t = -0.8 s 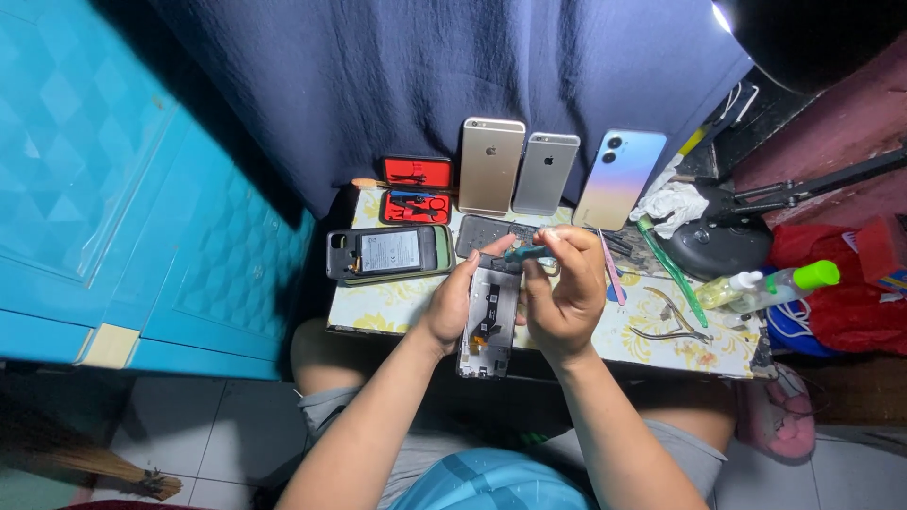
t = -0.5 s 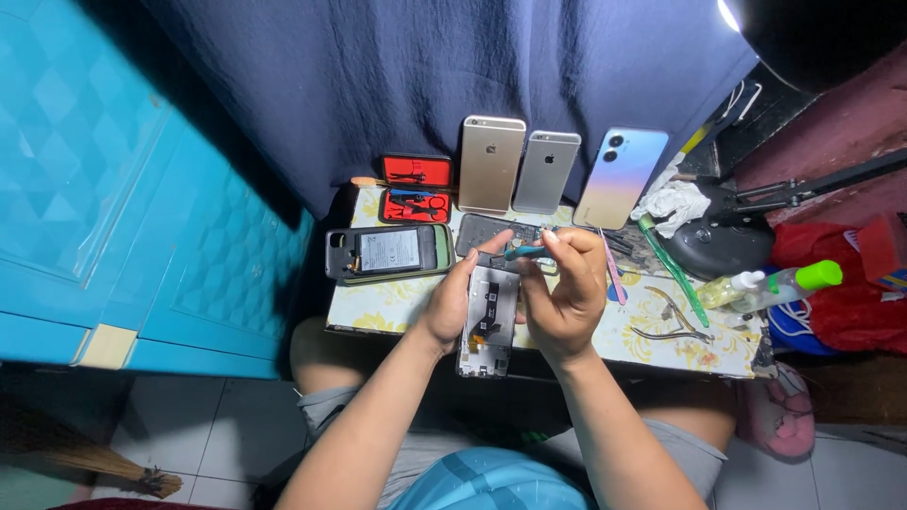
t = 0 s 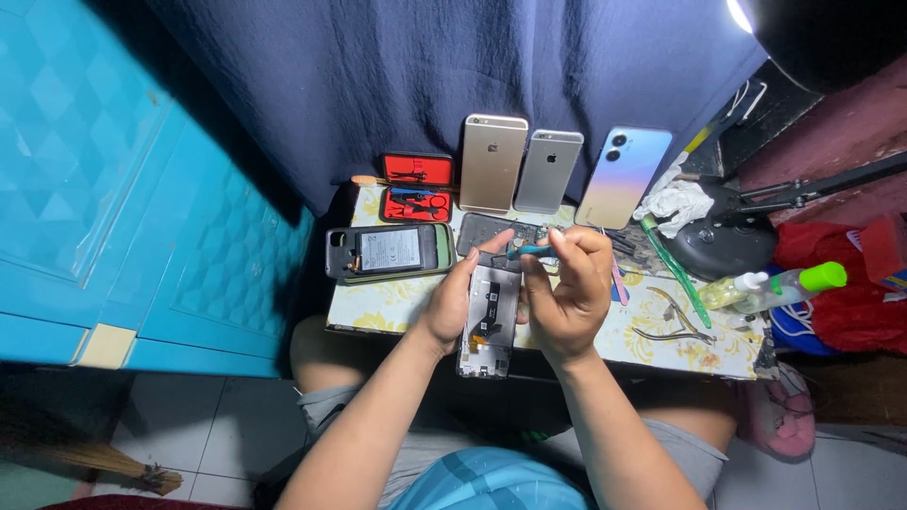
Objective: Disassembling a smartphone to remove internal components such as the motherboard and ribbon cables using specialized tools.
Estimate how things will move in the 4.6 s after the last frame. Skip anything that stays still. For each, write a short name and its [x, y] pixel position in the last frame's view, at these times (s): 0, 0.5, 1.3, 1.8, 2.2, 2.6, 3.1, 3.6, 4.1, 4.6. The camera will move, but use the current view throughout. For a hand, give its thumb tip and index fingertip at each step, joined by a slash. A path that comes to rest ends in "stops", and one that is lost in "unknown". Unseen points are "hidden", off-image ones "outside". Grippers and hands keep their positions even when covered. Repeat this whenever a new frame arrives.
blue precision screwdriver: [537, 251] [542, 250] [578, 233] [580, 233] [559, 236] [573, 242] [539, 251] [527, 246] stops
right hand: [531, 260]/[558, 230] [534, 256]/[561, 222] [588, 234]/[630, 211] [592, 228]/[630, 216] [569, 231]/[602, 220] [582, 239]/[620, 227] [549, 251]/[580, 231] [524, 249]/[543, 225] [528, 253]/[543, 228] [525, 255]/[532, 239]

